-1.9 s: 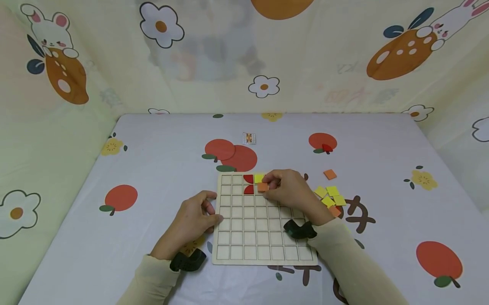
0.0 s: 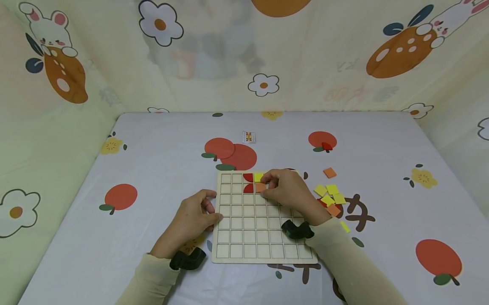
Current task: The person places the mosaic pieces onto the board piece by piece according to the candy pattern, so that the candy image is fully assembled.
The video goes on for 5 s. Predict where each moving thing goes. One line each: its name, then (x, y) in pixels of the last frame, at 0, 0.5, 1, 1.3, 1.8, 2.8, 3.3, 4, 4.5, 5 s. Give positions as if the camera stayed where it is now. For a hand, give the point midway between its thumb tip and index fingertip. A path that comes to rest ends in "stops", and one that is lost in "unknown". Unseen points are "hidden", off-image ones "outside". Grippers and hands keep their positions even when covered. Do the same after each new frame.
red quarter-circle tile: hidden hidden (319, 206) (318, 205) (315, 199) (304, 198) (290, 187) (272, 186) stops
right hand: (268, 188) (268, 187) (312, 185) (319, 202) (317, 199) (305, 198) (292, 190) (276, 188) stops

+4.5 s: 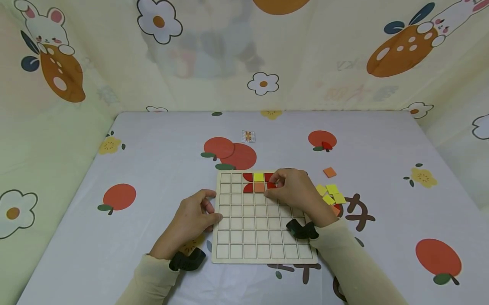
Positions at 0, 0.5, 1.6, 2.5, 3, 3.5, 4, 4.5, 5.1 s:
yellow square tile: (321, 190) (321, 190) (321, 190) (321, 190) (320, 188) (310, 188) (308, 186) (297, 185) (271, 191)
right hand: (275, 187) (274, 186) (275, 187) (325, 187) (327, 190) (316, 186) (313, 186) (303, 185) (277, 193)

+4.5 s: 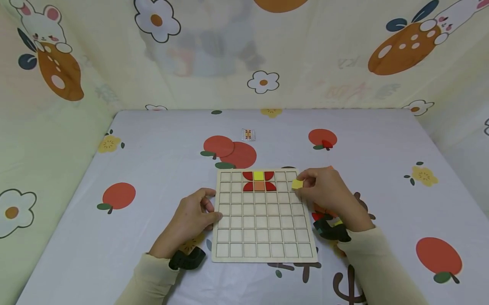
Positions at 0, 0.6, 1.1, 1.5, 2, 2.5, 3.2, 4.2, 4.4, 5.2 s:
yellow square tile: (297, 184) (271, 191) (259, 194) (253, 196) (251, 195) stops
right hand: (303, 184) (277, 192) (266, 195) (261, 197) (258, 198) (257, 197) (257, 198) (315, 199) (322, 205) (322, 208)

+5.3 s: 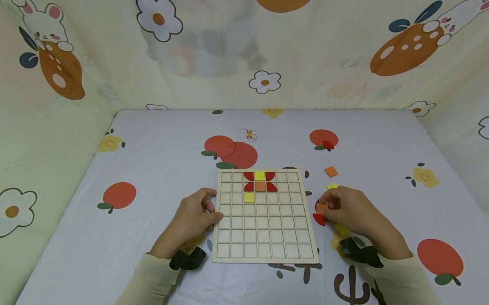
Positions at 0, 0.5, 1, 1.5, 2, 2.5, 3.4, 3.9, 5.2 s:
orange square tile: (321, 208) (313, 203) (306, 199) (301, 201) (299, 199) (290, 197) (265, 197) stops
right hand: (323, 208) (316, 200) (311, 197) (307, 200) (305, 199) (296, 199) (274, 198) (270, 198) (270, 198)

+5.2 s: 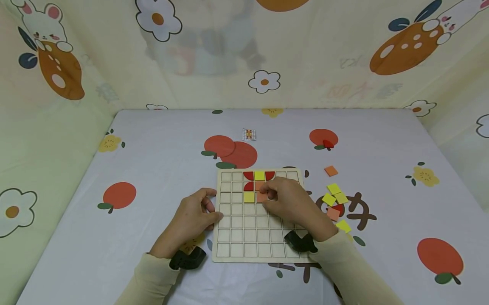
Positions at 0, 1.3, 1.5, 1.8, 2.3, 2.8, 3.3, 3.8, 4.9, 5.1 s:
yellow square tile: (329, 199) (329, 199) (328, 198) (327, 198) (322, 197) (313, 194) (311, 191) (298, 191) (274, 196) (274, 196)
right hand: (269, 198) (328, 195) (331, 199) (330, 199) (325, 198) (319, 191) (316, 191) (304, 191) (280, 197) (281, 197)

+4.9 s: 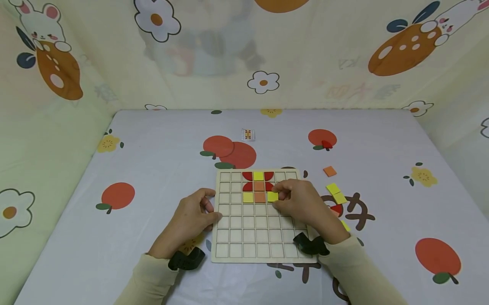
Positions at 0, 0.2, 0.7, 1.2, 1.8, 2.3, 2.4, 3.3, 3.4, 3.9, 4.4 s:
yellow square tile: (332, 189) (332, 189) (332, 189) (332, 189) (332, 189) (332, 189) (332, 187) (308, 186) (307, 186) (309, 186) (298, 187)
right hand: (279, 198) (280, 197) (279, 197) (278, 197) (290, 190) (337, 187) (339, 190) (316, 183) (314, 183) (314, 186) (303, 188)

